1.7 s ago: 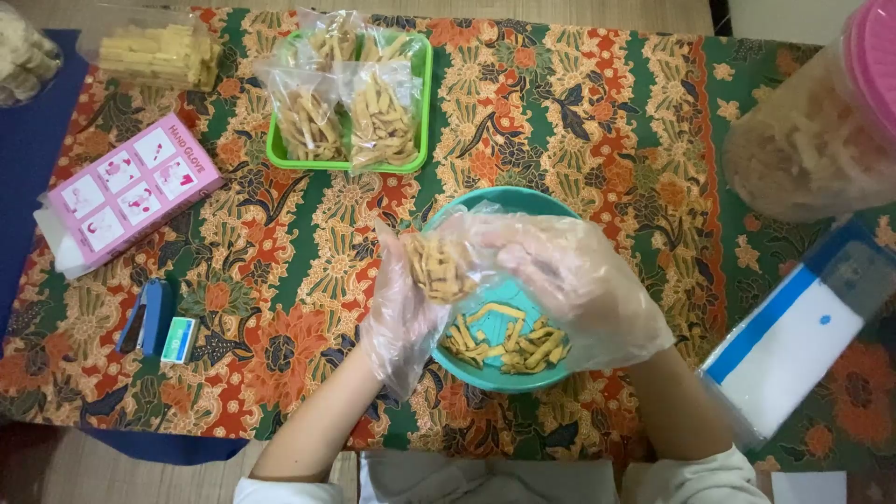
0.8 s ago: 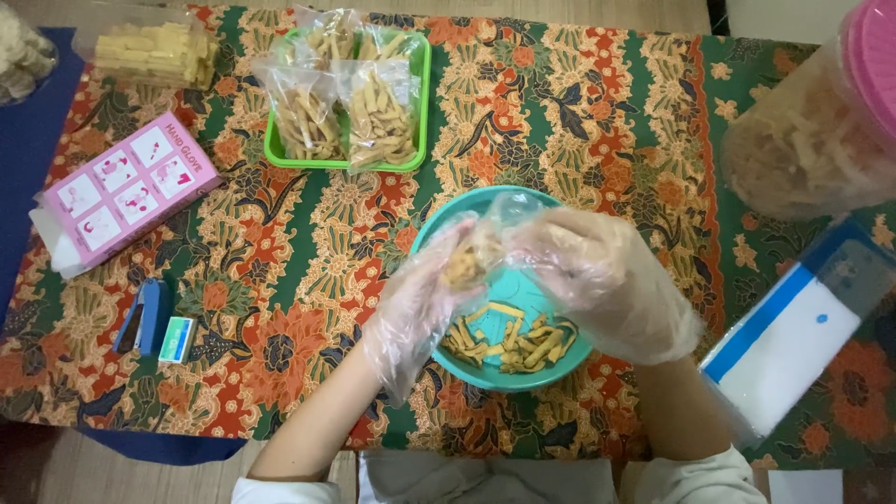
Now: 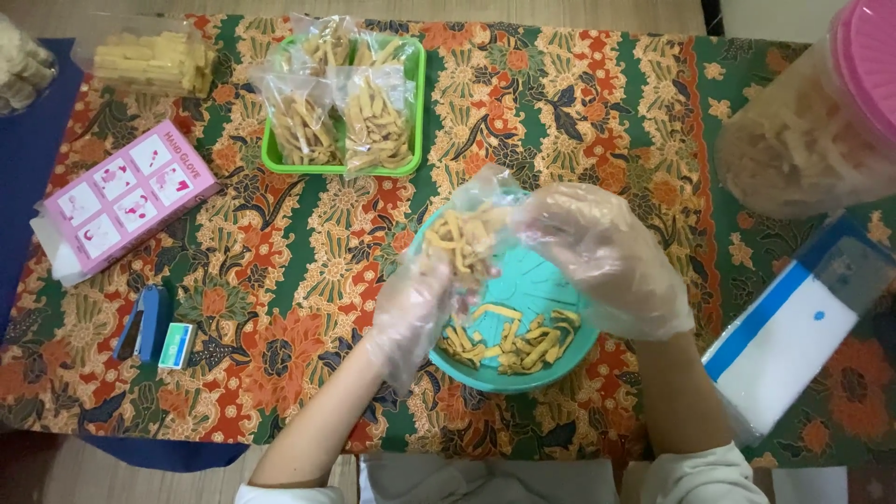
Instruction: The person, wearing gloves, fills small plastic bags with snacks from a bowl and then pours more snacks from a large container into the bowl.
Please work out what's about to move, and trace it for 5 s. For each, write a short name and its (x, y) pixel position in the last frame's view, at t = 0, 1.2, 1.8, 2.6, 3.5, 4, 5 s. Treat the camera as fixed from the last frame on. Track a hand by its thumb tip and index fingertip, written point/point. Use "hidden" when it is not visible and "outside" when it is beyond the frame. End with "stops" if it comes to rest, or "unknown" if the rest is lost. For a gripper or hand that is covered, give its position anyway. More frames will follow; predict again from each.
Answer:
small clear plastic bag of snack sticks: (466, 234) (412, 236) (428, 247) (447, 266) (451, 277) (440, 267) (432, 261)
left hand: (437, 243)/(468, 231) (366, 221)/(414, 204) (348, 216)/(426, 195) (402, 221)/(473, 221) (438, 242)/(464, 240) (394, 215)/(467, 226) (374, 206)/(461, 208)
right hand: (526, 229)/(512, 223) (508, 305)/(499, 310) (548, 212)/(525, 203) (513, 248)/(504, 254) (508, 269)/(502, 270) (500, 262)/(493, 266) (478, 250)/(470, 233)

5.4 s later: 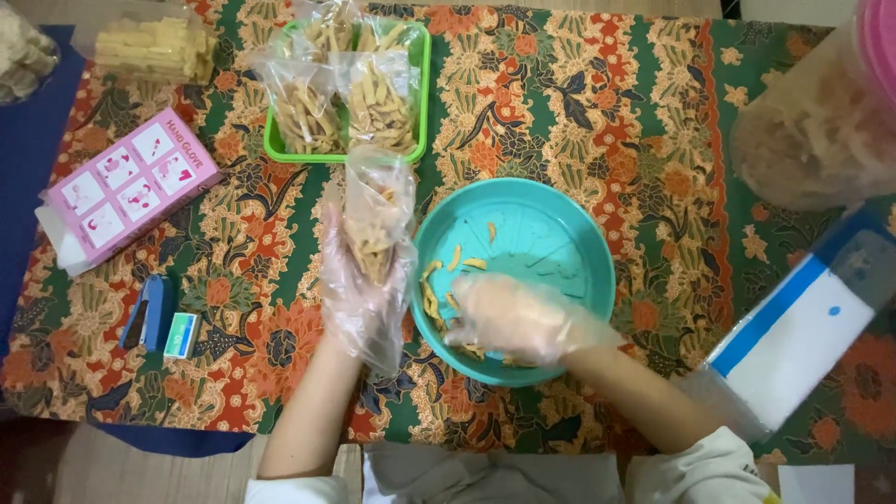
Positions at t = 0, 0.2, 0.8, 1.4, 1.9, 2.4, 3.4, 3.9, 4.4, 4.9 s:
small clear plastic bag of snack sticks: (375, 217) (388, 221) (423, 230) (443, 248) (451, 270) (450, 271) (409, 246) (434, 245) (459, 266) (452, 269)
left hand: (336, 209)/(379, 184) (338, 209)/(393, 181) (375, 215)/(417, 184) (389, 213)/(444, 202) (404, 212)/(488, 217) (394, 212)/(474, 221) (383, 218)/(430, 214) (393, 224)/(438, 223) (427, 232)/(466, 222) (420, 240)/(463, 210)
right hand: (448, 335)/(466, 326) (470, 333)/(460, 313) (461, 303)/(460, 290) (552, 256)/(538, 244) (497, 271)/(475, 272) (513, 260)/(483, 252) (500, 245)/(483, 247) (483, 275)/(472, 285) (515, 249)/(521, 227) (479, 267)/(478, 247)

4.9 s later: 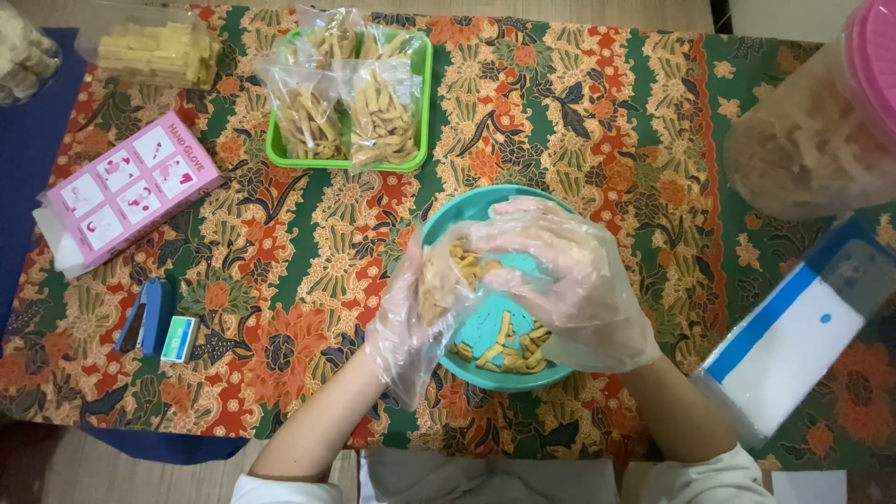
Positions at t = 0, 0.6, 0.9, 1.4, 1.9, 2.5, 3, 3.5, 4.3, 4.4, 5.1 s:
small clear plastic bag of snack sticks: (451, 274) (459, 275) (455, 273) (461, 273) (448, 261) (391, 237) (398, 237) (429, 248) (443, 259) (442, 260) (456, 281)
left hand: (420, 245)/(462, 217) (439, 233)/(474, 232) (423, 216)/(471, 239) (400, 224)/(469, 226) (422, 209)/(446, 219) (351, 221)/(392, 195) (361, 222)/(400, 202) (400, 233)/(425, 204) (393, 215)/(454, 222) (388, 213)/(454, 224) (436, 223)/(470, 244)
right hand: (480, 272)/(479, 253) (502, 249)/(506, 229) (495, 261)/(489, 267) (515, 264)/(516, 246) (489, 236)/(495, 232) (446, 337)/(427, 295) (468, 280)/(458, 263) (500, 288)/(480, 288) (549, 249)/(540, 248) (547, 248)/(536, 252) (532, 280)/(503, 290)

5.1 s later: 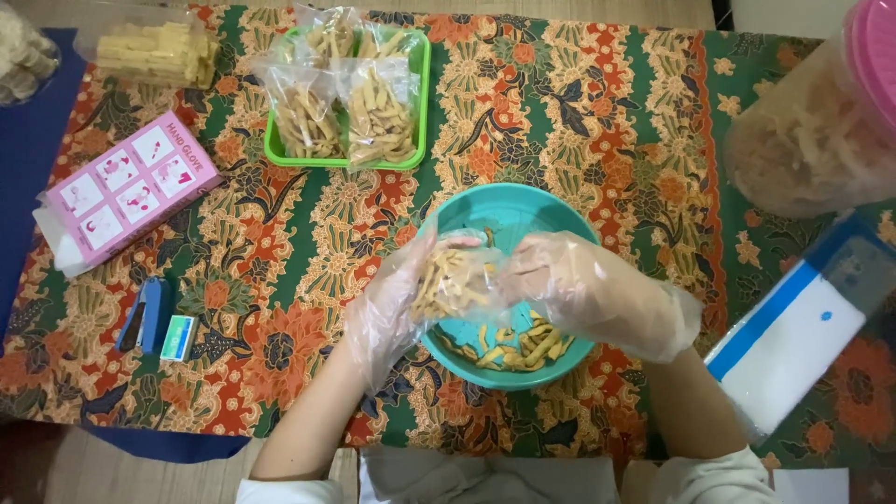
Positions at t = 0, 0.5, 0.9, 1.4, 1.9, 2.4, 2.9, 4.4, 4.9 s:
small clear plastic bag of snack sticks: (455, 280) (446, 278) (441, 265) (448, 278) (445, 269) (449, 277) (438, 266) (417, 239) (428, 244)
left hand: (435, 221)/(469, 242) (430, 219)/(452, 237) (423, 206)/(466, 226) (449, 234)/(464, 238) (433, 243)/(462, 232) (455, 263)/(462, 223) (435, 239)/(456, 221) (376, 221)/(425, 200) (389, 224)/(423, 199)
right hand: (531, 278)/(503, 289) (500, 286)/(471, 299) (468, 323)/(458, 290) (485, 282)/(483, 298) (485, 261)/(474, 262) (492, 265)/(477, 266) (471, 273)/(467, 271) (517, 233)/(511, 234) (475, 253)/(479, 247)

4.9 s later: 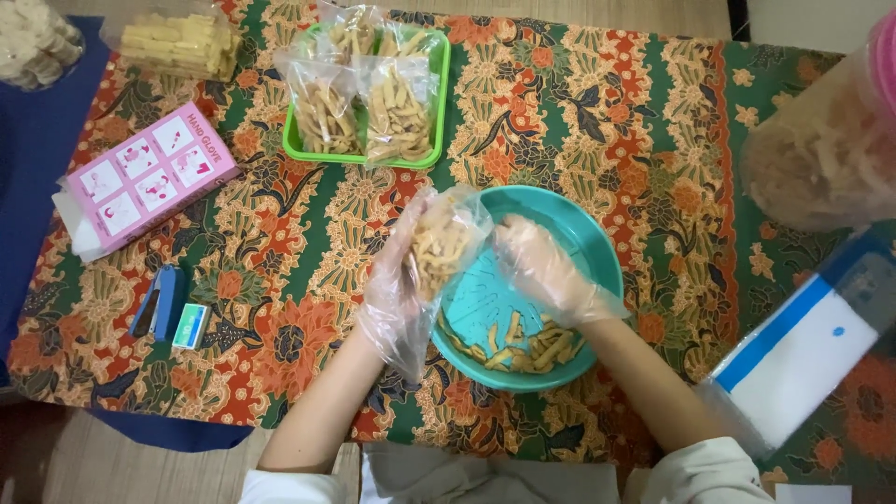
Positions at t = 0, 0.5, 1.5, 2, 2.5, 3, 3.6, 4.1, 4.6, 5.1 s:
small clear plastic bag of snack sticks: (445, 241) (469, 271) (465, 263) (418, 225) (418, 226) (418, 225) (425, 229) (462, 248) (472, 265) (467, 262)
handful of yellow snack sticks: hidden hidden hidden hidden hidden hidden (497, 287) (546, 233) (515, 269) (488, 258)
left hand: (408, 219)/(441, 196) (432, 232)/(477, 224) (442, 240)/(483, 221) (411, 233)/(423, 195) (401, 228)/(427, 195) (398, 225)/(431, 199) (396, 223)/(431, 196) (434, 238)/(463, 202) (458, 258)/(489, 227) (448, 242)/(486, 231)
right hand: (488, 252)/(493, 247) (504, 254)/(507, 255) (532, 250)/(511, 264) (540, 273)/(529, 269) (527, 371)/(530, 356) (515, 359)/(518, 366) (488, 305)/(502, 306) (534, 256)/(535, 243) (509, 283)/(514, 257) (506, 271)/(494, 244)

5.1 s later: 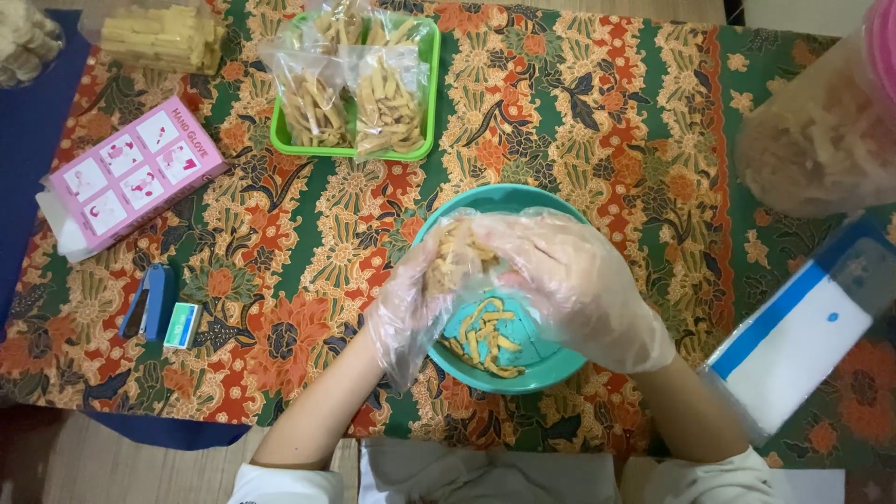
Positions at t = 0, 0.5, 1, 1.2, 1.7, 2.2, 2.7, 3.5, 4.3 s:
small clear plastic bag of snack sticks: (459, 256) (463, 253) (465, 269) (465, 274) (467, 279) (466, 272) (465, 279) (467, 278) (424, 224)
left hand: (439, 237)/(478, 225) (434, 234)/(473, 225) (457, 241)/(484, 229) (466, 258)/(488, 237) (466, 271)/(485, 235) (448, 240)/(475, 237) (449, 229)/(471, 244) (472, 248)/(480, 229) (399, 213)/(431, 186)
right hand: (497, 265)/(484, 238) (506, 280)/(513, 262) (537, 244)/(522, 255) (518, 244)/(489, 254) (499, 272)/(517, 272) (516, 252)/(513, 249) (529, 259)/(517, 260) (524, 256)/(521, 238) (496, 344)/(468, 286)

